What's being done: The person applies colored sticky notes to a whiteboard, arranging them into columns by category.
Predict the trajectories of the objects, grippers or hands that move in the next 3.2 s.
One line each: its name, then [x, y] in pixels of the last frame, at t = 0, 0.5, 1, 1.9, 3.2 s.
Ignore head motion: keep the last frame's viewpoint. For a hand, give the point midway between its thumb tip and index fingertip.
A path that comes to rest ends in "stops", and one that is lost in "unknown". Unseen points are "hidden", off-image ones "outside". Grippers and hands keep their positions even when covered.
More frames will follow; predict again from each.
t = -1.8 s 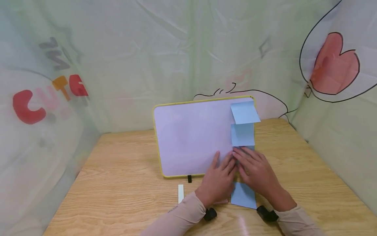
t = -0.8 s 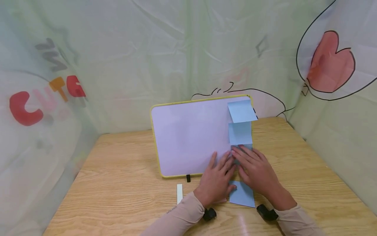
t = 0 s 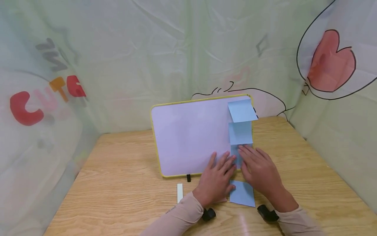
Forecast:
right hand: [249, 155] [246, 159] [257, 155] [258, 154] [227, 181]

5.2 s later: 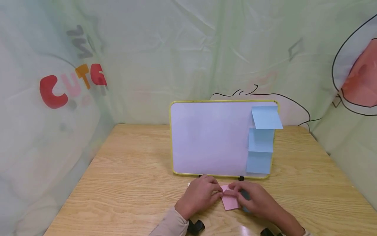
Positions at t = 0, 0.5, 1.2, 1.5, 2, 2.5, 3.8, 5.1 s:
pink sticky note: [229, 192] [228, 192] [228, 191] [229, 190] [231, 186] [233, 184] [235, 163] [234, 121]
blue sticky note pad: [246, 199] [245, 197] [249, 202] [251, 205] [254, 209] [258, 206] stops
right hand: [243, 195] [237, 193] [241, 192] [242, 190] [244, 185] [247, 183] [248, 165] [248, 125]

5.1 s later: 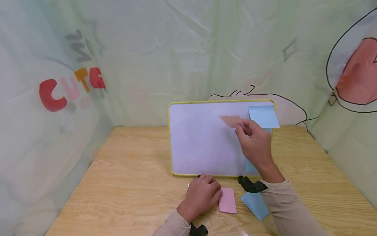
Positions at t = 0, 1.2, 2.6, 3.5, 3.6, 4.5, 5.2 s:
pink sticky note: [232, 121] [225, 109] [223, 113] stops
left hand: [229, 189] [229, 189] [223, 136] [230, 120] [230, 121] [231, 129] [231, 131]
right hand: [246, 125] [237, 113] [234, 119] [233, 120] [233, 120] [229, 115] [236, 113]

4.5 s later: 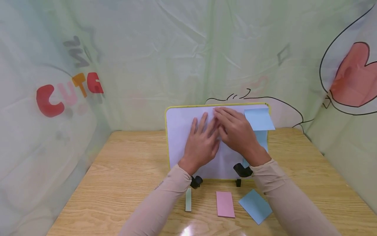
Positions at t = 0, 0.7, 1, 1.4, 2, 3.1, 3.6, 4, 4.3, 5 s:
left hand: [228, 132] [228, 134] [226, 134] [228, 135] [227, 138] [230, 139] [230, 139] [229, 142] [228, 151] [227, 183]
right hand: [226, 118] [233, 116] [225, 118] [237, 117] [229, 118] [232, 116] [237, 115] [236, 120] [236, 131] [235, 172]

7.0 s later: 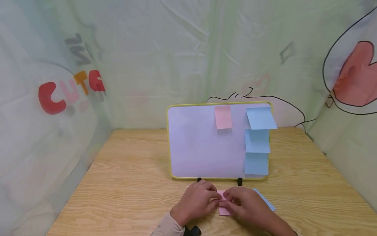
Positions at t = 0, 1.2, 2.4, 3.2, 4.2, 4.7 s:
pink sticky note: [224, 199] [226, 193] [232, 186] [235, 184] [232, 171] [231, 154]
right hand: [232, 204] [234, 193] [246, 183] [249, 180] [245, 168] [246, 152]

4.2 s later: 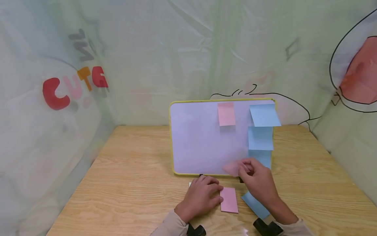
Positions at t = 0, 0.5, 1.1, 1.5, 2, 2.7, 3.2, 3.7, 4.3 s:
pink sticky note: [234, 168] [233, 151] [230, 136] [229, 132] [226, 135] stops
left hand: [232, 193] [232, 191] [231, 182] [228, 167] [222, 146] [226, 134] [229, 137] [229, 142] [229, 143]
right hand: [247, 166] [249, 149] [245, 138] [239, 134] [235, 137] [233, 139] stops

